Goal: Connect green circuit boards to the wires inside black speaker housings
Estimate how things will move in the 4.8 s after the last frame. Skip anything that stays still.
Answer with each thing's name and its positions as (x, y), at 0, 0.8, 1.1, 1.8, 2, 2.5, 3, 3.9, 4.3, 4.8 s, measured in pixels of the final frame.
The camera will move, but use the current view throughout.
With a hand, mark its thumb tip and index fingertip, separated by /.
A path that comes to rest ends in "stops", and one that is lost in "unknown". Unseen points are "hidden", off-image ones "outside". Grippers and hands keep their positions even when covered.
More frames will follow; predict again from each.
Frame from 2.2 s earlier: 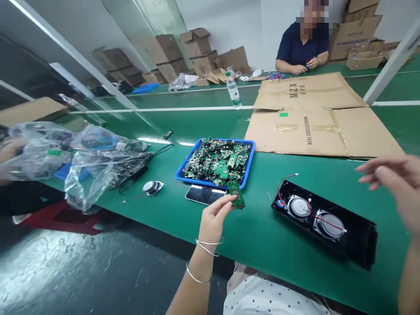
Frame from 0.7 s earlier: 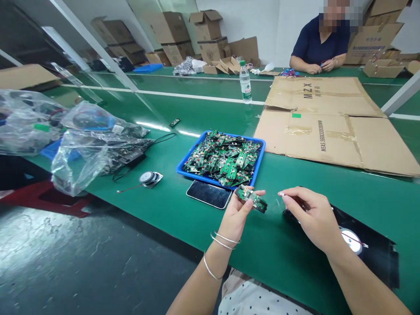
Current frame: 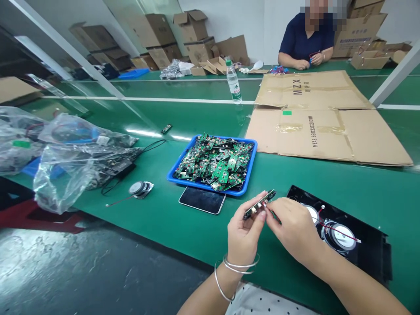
green circuit board: (259, 205) (261, 216) (277, 240) (299, 215) (299, 215) (305, 220) (305, 217) (305, 221) (301, 217) (304, 214)
left hand: (263, 213)/(261, 199) (257, 220)/(257, 217) (278, 245)/(279, 230) (305, 223)/(302, 210) (306, 221)/(305, 210) (312, 223)/(316, 219) (312, 223)/(315, 216) (306, 223)/(313, 222) (305, 221)/(305, 215) (308, 218)/(306, 206)
right hand: (268, 208)/(271, 221) (271, 220)/(269, 232) (335, 228)/(328, 224) (328, 219)/(325, 211) (322, 223)/(316, 225) (318, 225)/(316, 232) (321, 225)/(318, 236) (317, 227)/(311, 225) (323, 222)/(322, 213) (321, 225)/(315, 223)

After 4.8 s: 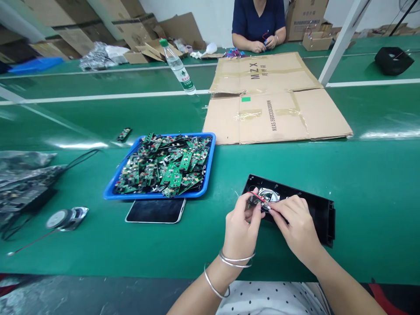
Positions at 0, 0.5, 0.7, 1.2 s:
left hand: (261, 206)/(259, 195) (263, 208)/(263, 200) (263, 207)/(262, 200) (263, 210)/(270, 204)
right hand: (273, 210)/(269, 209) (273, 209)/(271, 213) (275, 208)/(272, 212) (273, 209)/(276, 215)

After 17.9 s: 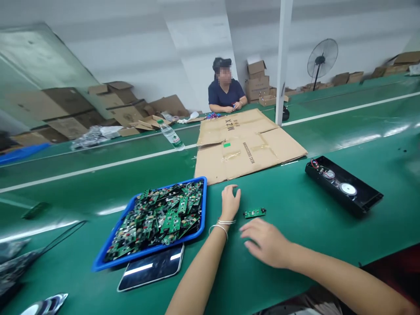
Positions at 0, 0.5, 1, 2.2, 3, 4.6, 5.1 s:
left hand: (238, 190)/(236, 186) (226, 180)/(218, 178) stops
right hand: (247, 245)/(242, 243) (213, 273)/(206, 271) unknown

